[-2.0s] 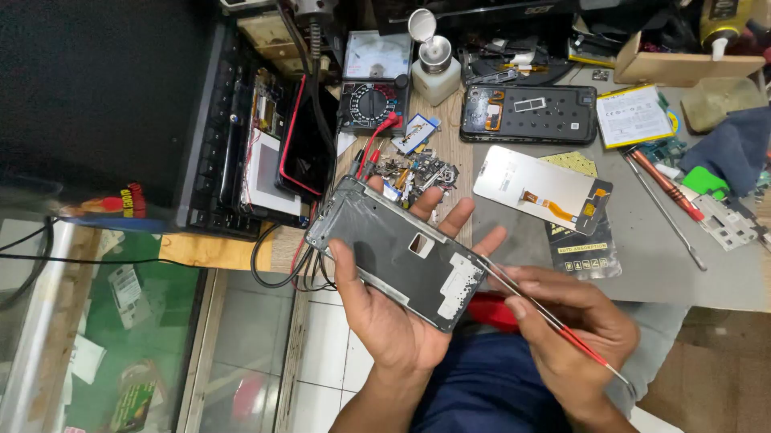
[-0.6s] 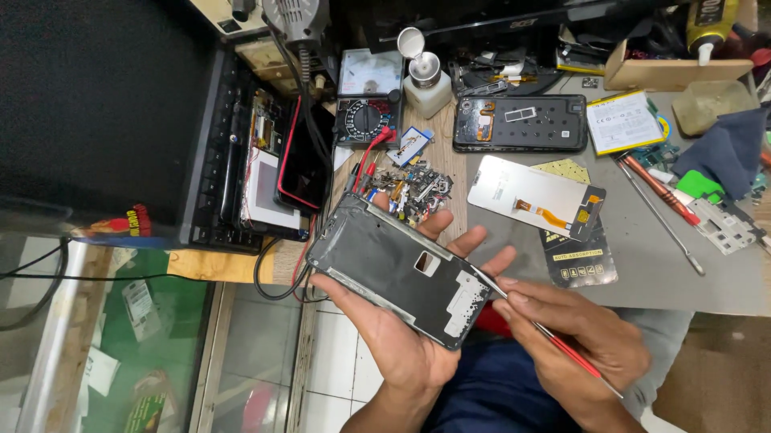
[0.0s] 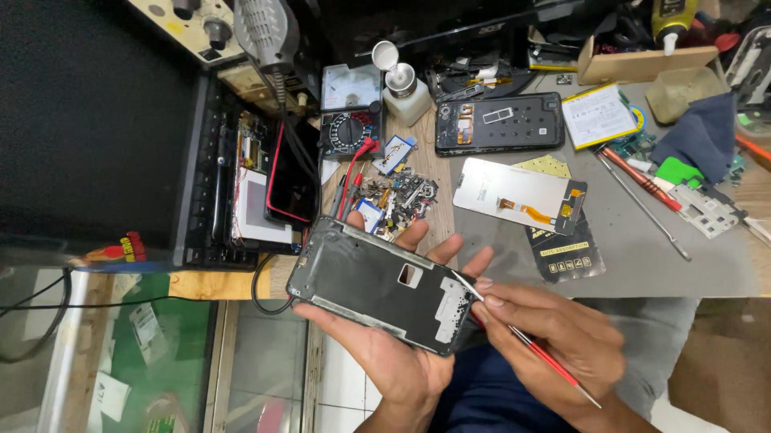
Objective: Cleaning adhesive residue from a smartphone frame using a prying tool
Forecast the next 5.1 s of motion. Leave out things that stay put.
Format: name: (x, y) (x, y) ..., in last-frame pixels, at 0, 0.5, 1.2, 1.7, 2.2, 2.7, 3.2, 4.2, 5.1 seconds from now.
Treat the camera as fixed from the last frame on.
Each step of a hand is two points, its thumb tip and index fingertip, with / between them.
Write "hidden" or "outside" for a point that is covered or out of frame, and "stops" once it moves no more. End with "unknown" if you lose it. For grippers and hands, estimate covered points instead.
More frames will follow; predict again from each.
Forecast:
black smartphone frame: (379, 286) (390, 286) (392, 287) (403, 278) (401, 283) (399, 294) (407, 302) (406, 260) (404, 263)
red-handled metal tweezers: (528, 342) (542, 346) (540, 347) (552, 344) (557, 358) (556, 371) (561, 379) (615, 327) (580, 314)
left hand: (297, 312)/(356, 217) (305, 309)/(362, 213) (310, 314)/(367, 217) (322, 297)/(382, 209) (317, 298)/(378, 212) (315, 306)/(379, 220) (320, 312)/(390, 225) (319, 272)/(379, 190) (317, 283)/(388, 194)
right hand: (473, 312)/(487, 304) (484, 313)/(499, 307) (477, 311)/(495, 305) (490, 303)/(509, 302) (493, 311)/(510, 314) (487, 323)/(506, 326) (483, 328)/(505, 326) (564, 290)/(574, 280) (509, 279)/(518, 271)

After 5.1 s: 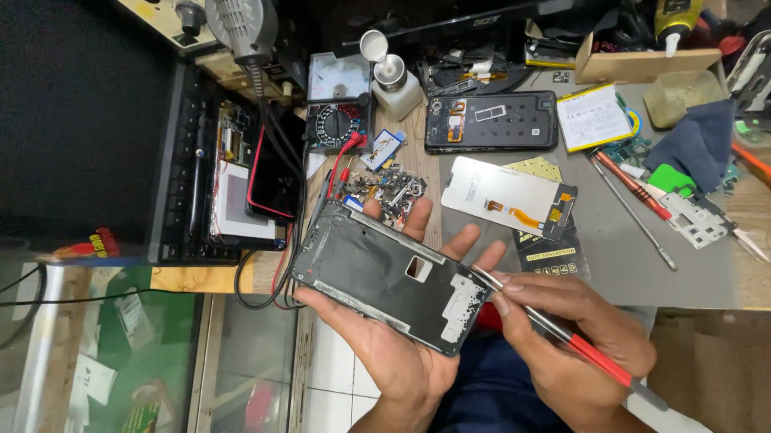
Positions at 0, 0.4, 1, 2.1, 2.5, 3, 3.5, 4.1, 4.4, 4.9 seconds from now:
black smartphone frame: (390, 278) (392, 277) (397, 275) (381, 284) (386, 273) (378, 264) (374, 271) (382, 268) (387, 271) (392, 277)
red-handled metal tweezers: (569, 338) (571, 337) (578, 342) (552, 310) (527, 287) (558, 309) (545, 321) (545, 322) (536, 327) (538, 324)
left hand: (299, 297)/(375, 203) (375, 273)/(377, 207) (444, 287)/(386, 207) (437, 303)/(383, 215) (430, 295)/(391, 206) (418, 291)/(379, 199) (387, 276)/(373, 204) (295, 277)/(400, 202) (304, 281)/(405, 207) (309, 276)/(416, 217)
right hand: (497, 297)/(508, 290) (495, 301)/(505, 292) (501, 301)/(514, 294) (466, 287)/(474, 286) (477, 265)/(472, 256) (525, 274)/(524, 233) (498, 294)/(510, 274) (494, 301)/(505, 282) (483, 297)/(490, 286) (486, 299)/(496, 288)

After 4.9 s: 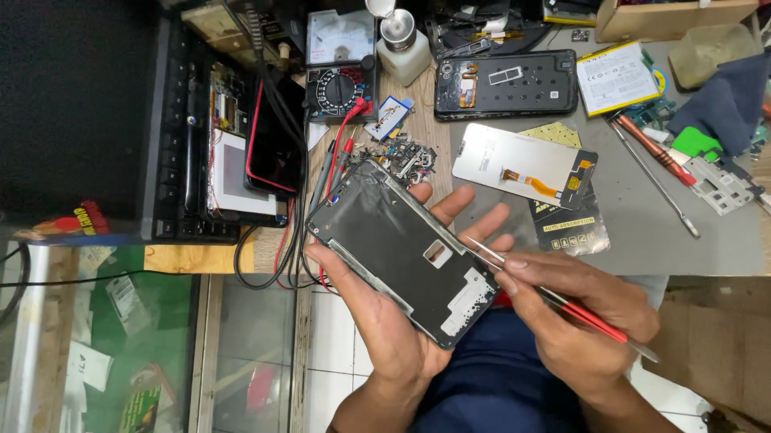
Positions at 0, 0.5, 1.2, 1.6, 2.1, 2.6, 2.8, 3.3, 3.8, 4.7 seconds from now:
black smartphone frame: (404, 254) (403, 257) (401, 262) (406, 268) (413, 275) (413, 276) (402, 269) (387, 270) (387, 274) (393, 276)
red-handled metal tweezers: (559, 300) (555, 307) (545, 313) (544, 312) (542, 310) (541, 307) (543, 313) (558, 318) (564, 321) (573, 321)
left hand: (313, 254)/(429, 188) (313, 261)/(424, 190) (312, 269)/(419, 190) (322, 279)/(419, 198) (333, 285)/(429, 206) (330, 296)/(431, 206) (317, 278)/(418, 195) (298, 293)/(377, 196) (295, 296)/(377, 197) (307, 308)/(383, 204)
right hand: (502, 275)/(513, 263) (495, 274)/(507, 270) (486, 274)/(496, 276) (486, 276)/(502, 276) (482, 270)/(498, 271) (482, 271)/(497, 268) (484, 278)/(497, 274) (493, 289)/(509, 275) (506, 283)/(517, 279) (508, 279)/(523, 276)

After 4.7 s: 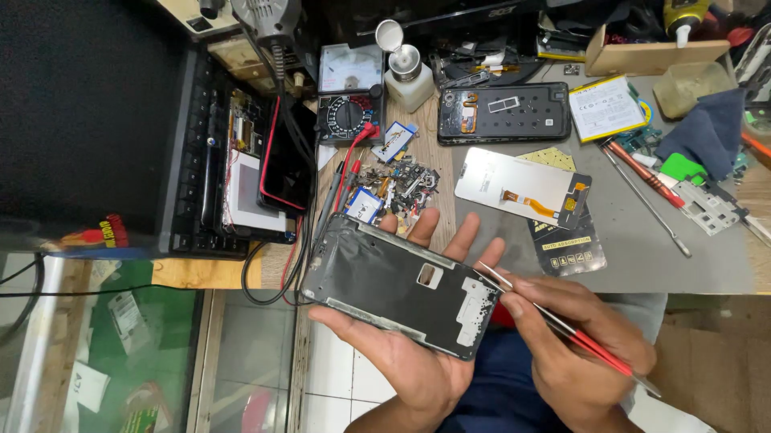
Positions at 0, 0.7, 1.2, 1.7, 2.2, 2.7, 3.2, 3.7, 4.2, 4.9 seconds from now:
black smartphone frame: (399, 286) (399, 290) (400, 286) (403, 282) (409, 288) (411, 283) (414, 281) (416, 280) (415, 277) (424, 280)
left hand: (316, 317)/(389, 219) (321, 330)/(388, 226) (319, 314)/(387, 222) (326, 306)/(394, 218) (333, 318)/(400, 226) (336, 308)/(404, 220) (336, 307)/(406, 220) (337, 305)/(410, 218) (336, 292)/(408, 213) (346, 293)/(419, 213)

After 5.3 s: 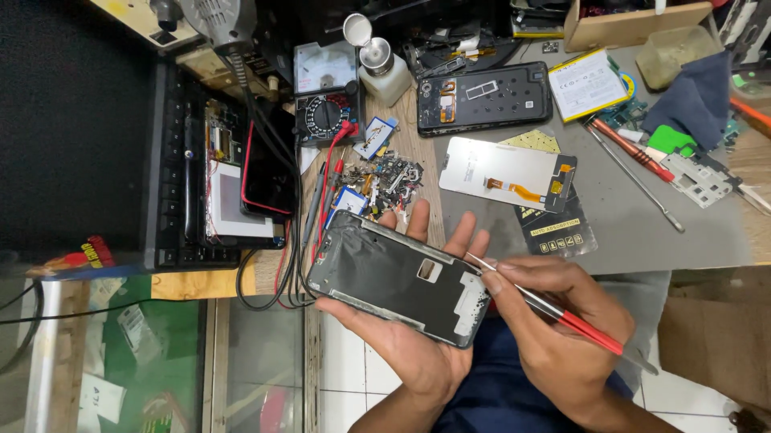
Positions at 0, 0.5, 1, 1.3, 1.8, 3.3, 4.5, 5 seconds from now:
black smartphone frame: (399, 279) (415, 289) (418, 294) (415, 296) (423, 298) (430, 302) (435, 308) (441, 313)
left hand: (323, 307)/(389, 215) (295, 310)/(409, 216) (317, 307)/(412, 239) (316, 309)/(403, 242) (326, 318)/(413, 241) (332, 307)/(422, 249) (338, 320)/(431, 256) (345, 306)/(444, 258)
right hand: (490, 277)/(504, 277) (493, 279)/(508, 274) (480, 279)/(499, 273) (491, 280)/(511, 279) (485, 280)/(503, 277) (489, 279)/(507, 281) (476, 291)/(500, 284) (480, 286)/(498, 281)

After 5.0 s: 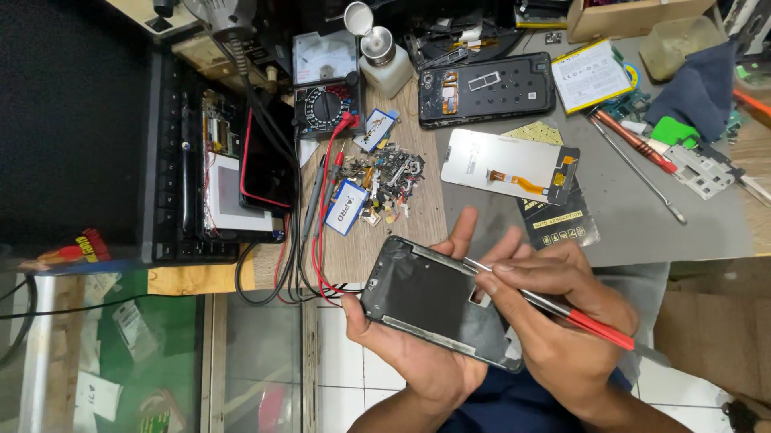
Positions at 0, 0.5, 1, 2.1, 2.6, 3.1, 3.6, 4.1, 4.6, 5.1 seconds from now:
black smartphone frame: (443, 303) (440, 298) (449, 301) (429, 290) (416, 287) (386, 310) (370, 293) (325, 299) (290, 307) (292, 293)
red-handled metal tweezers: (567, 313) (575, 312) (570, 305) (592, 317) (602, 303) (517, 296) (485, 296) (525, 303) (472, 282) (459, 305)
left hand: (346, 297)/(446, 246) (345, 301)/(440, 245) (354, 295)/(460, 243) (320, 271)/(420, 229) (303, 283)/(407, 225) (280, 316)/(381, 232) (275, 288)/(366, 225) (232, 309)/(318, 248) (202, 319)/(280, 263) (230, 292)/(288, 252)
right hand: (482, 276)/(500, 271) (488, 278)/(511, 271) (486, 274)/(505, 266) (522, 287)/(541, 279) (534, 270)/(555, 265) (469, 258)/(467, 254) (441, 274)/(427, 261) (494, 287)/(497, 258) (427, 283)/(448, 240) (408, 326)/(433, 263)

